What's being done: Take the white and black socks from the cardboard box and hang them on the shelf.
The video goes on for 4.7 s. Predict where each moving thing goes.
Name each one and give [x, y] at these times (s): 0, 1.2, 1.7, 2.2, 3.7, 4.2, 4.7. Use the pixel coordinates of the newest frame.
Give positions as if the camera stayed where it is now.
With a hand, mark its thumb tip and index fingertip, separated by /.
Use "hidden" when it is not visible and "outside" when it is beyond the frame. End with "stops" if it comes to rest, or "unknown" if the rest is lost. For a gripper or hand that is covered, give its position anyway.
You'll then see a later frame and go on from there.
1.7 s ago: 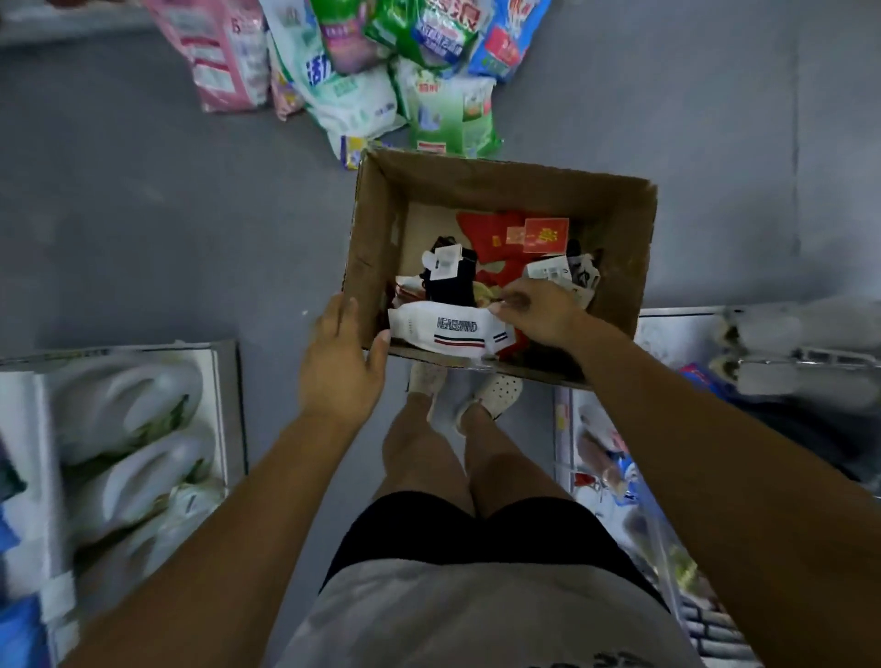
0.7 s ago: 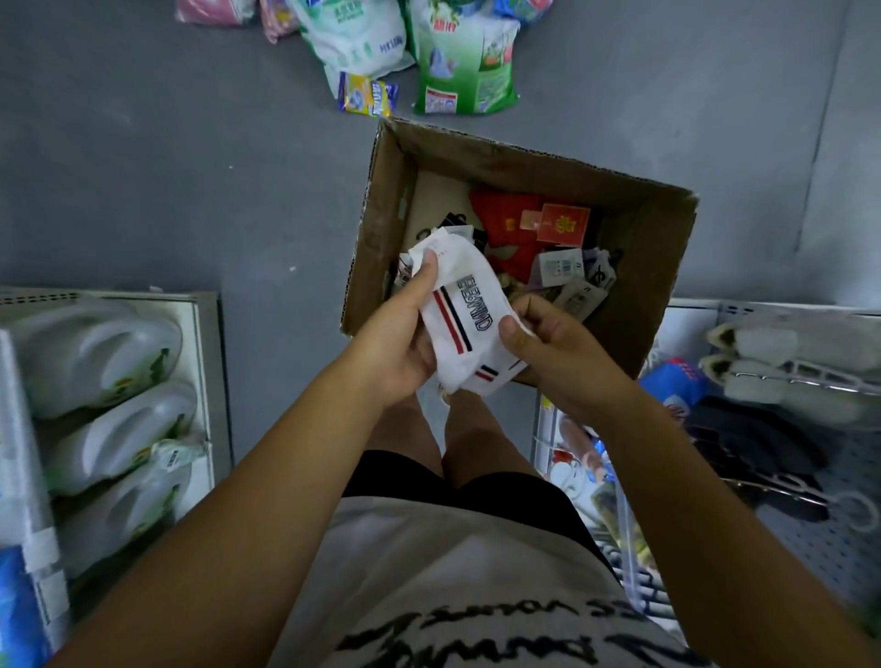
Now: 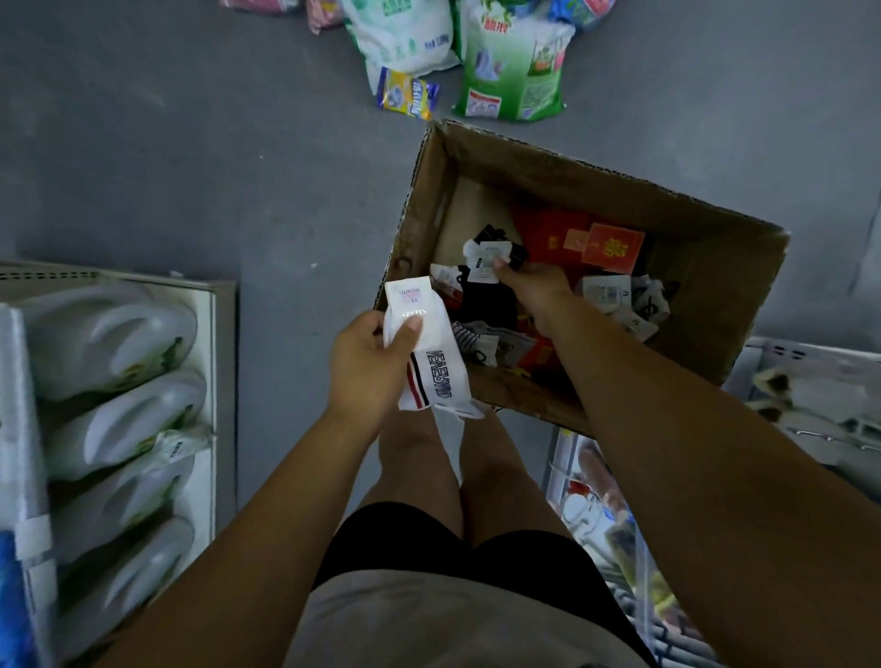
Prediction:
white socks with red and black stripes: [429, 351] outside hidden hidden hidden hidden hidden
black socks with white tag: [489, 282] outside hidden hidden hidden hidden hidden
right hand: [491, 258]/[501, 269] outside unknown

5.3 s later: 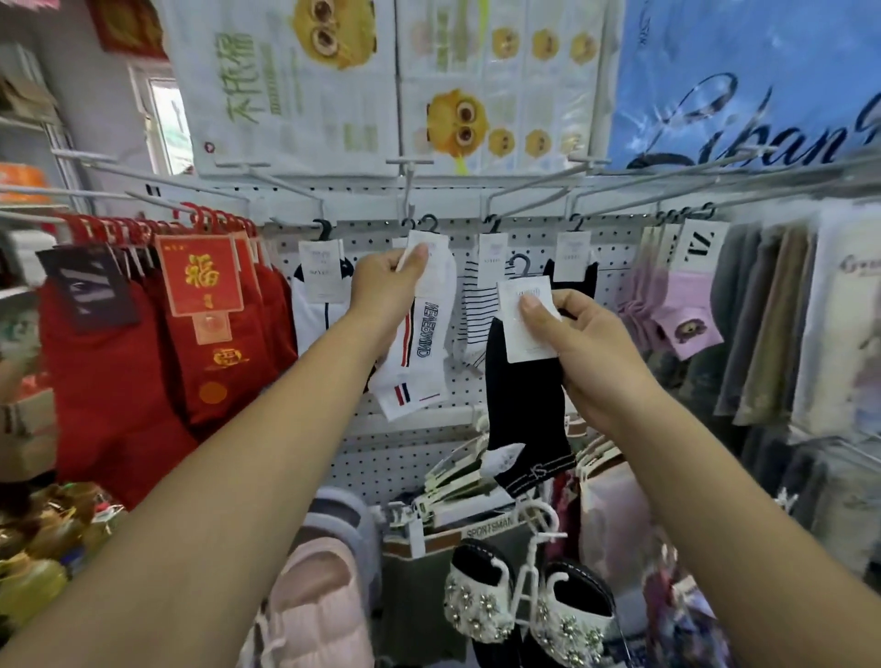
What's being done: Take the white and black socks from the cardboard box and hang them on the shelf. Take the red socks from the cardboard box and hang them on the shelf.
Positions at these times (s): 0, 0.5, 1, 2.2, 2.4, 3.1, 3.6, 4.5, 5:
white socks with red and black stripes: [417, 331] [418, 324] [415, 308] stops
black socks with white tag: [526, 390] [533, 390] [609, 390] [563, 308] [552, 307] [559, 315] stops
left hand: [424, 247]/[434, 275] [406, 255]/[416, 275] [534, 313]/[528, 315] [708, 189]/[678, 197] [699, 191]/[670, 201] [679, 383]/[653, 329] outside unknown
right hand: [525, 300]/[519, 304] [533, 301]/[528, 304] [621, 304]/[618, 307] [591, 240]/[584, 243] [586, 248]/[580, 249] [679, 361]/[658, 332] outside outside outside

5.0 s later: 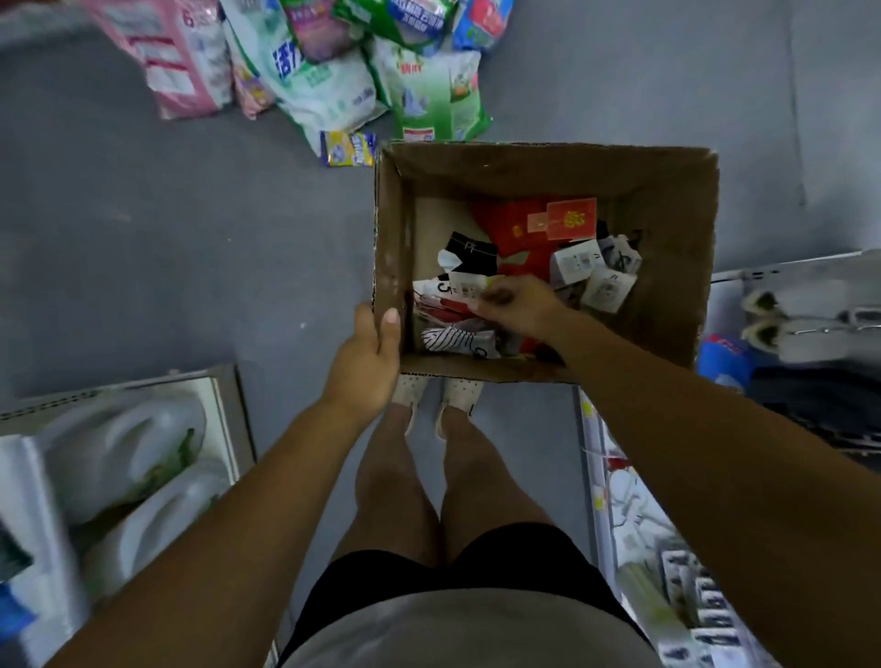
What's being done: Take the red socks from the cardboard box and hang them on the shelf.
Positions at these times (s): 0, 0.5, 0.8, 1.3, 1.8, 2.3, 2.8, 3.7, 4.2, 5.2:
red socks with red and gold tag: hidden hidden [491, 263] [741, 360] outside hidden hidden hidden hidden hidden
red socks with round orange sticker: hidden hidden [470, 284] [609, 269] outside outside outside hidden hidden hidden
left hand: [390, 312]/[388, 321] [379, 310]/[388, 312] [380, 308]/[392, 317] [671, 206]/[660, 215] unknown
right hand: [475, 311]/[481, 306] [434, 307]/[439, 300] [479, 251]/[484, 250] [857, 209]/[796, 186] unknown

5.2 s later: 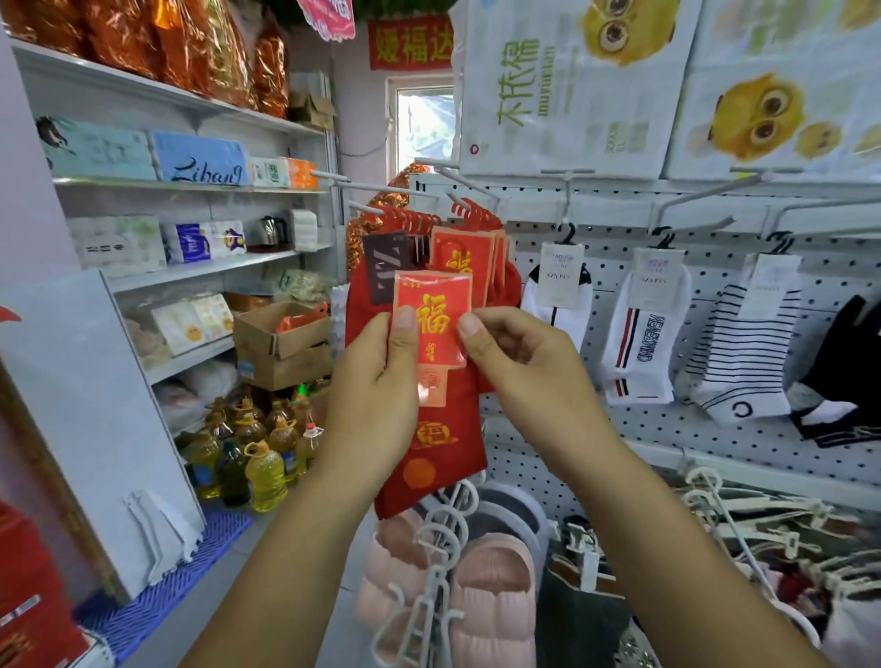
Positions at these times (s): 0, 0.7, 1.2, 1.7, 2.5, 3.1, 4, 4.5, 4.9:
red socks with round orange sticker: [432, 393] [466, 326] [466, 360] [462, 329] [457, 329] [457, 329] hidden hidden hidden
left hand: [405, 304]/[435, 332] [448, 191]/[449, 184] [440, 257]/[439, 260] [439, 226]/[431, 229] [421, 294]/[403, 265] outside outside outside outside
right hand: [465, 320]/[453, 322] [488, 253]/[483, 261] [479, 292]/[474, 293] [509, 234]/[482, 209] [549, 310]/[546, 269] outside outside outside outside

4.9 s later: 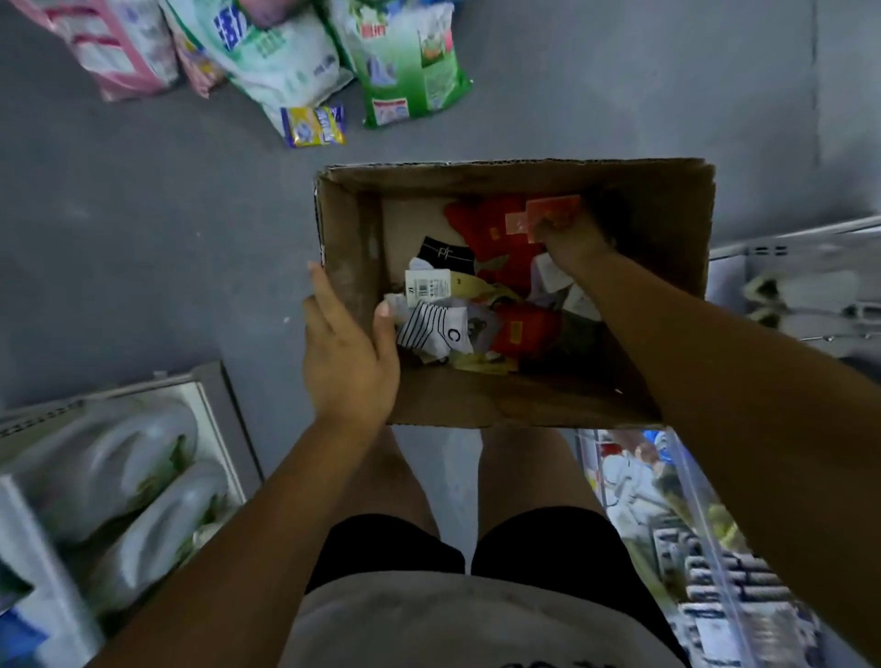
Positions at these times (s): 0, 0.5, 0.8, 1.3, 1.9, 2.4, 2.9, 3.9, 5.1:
red socks with gold character and red tag: [509, 226] [506, 255] [463, 343] [378, 326] [385, 317] [375, 317] [451, 424] outside hidden
red socks with dark tag: hidden hidden [541, 242] [532, 239] [513, 252] [549, 299] [640, 588] outside hidden
left hand: [381, 301]/[310, 262] [375, 304]/[311, 273] [463, 331]/[446, 289] [370, 311]/[348, 320] [383, 303]/[360, 309] [367, 309]/[352, 312] [428, 400]/[477, 412] outside unknown
right hand: [535, 217]/[547, 213] [535, 256]/[542, 251] [503, 329]/[490, 322] [524, 227]/[553, 214] [506, 240]/[524, 238] [592, 255]/[591, 262] [820, 642]/[714, 525] outside unknown

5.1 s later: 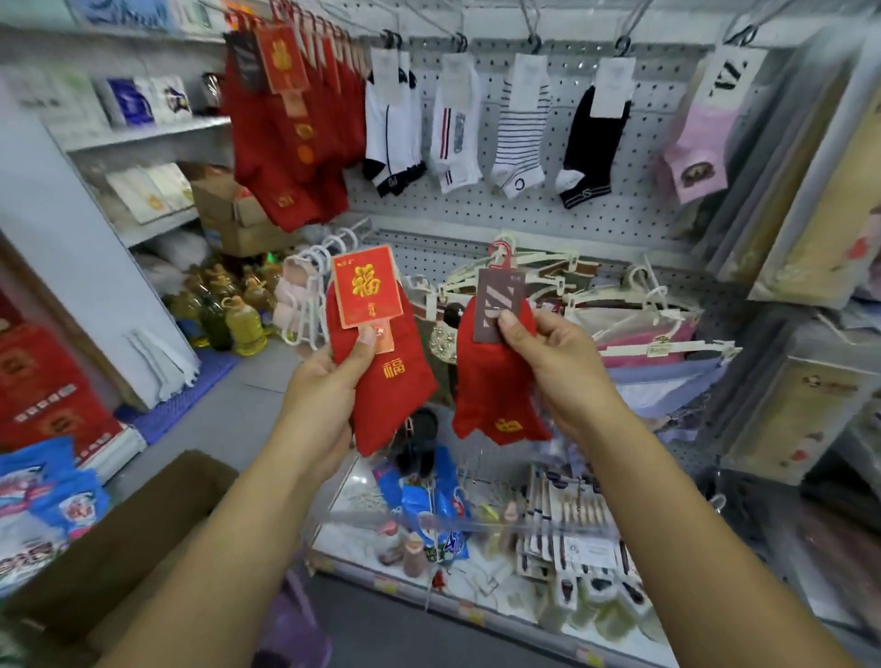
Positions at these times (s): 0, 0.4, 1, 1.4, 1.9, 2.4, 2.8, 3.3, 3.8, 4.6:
red socks with gold character and red tag: [379, 344] [251, 240] [162, 125] [188, 122] [192, 132] [248, 135] [279, 140] [276, 139] [273, 161] [155, 472]
red socks with dark tag: [496, 361] [363, 268] [246, 135] [247, 117] [251, 128] [205, 88] [205, 88] [205, 88] [205, 88] hidden
left hand: [373, 333]/[386, 326] [244, 216]/[256, 214] [141, 93]/[157, 98] [166, 91]/[180, 95] [168, 104]/[181, 105] [234, 117]/[250, 119] [265, 132]/[273, 123] [244, 114]/[259, 108] [244, 129]/[252, 129] [134, 472]/[126, 483]
right hand: [502, 321]/[492, 313] [347, 189]/[345, 192] [226, 53]/[242, 40] [231, 50]/[244, 37] [232, 57]/[244, 52] [244, 83]/[249, 88] [288, 110]/[283, 98] [297, 134]/[293, 110] [286, 158]/[281, 133] [196, 429]/[199, 445]

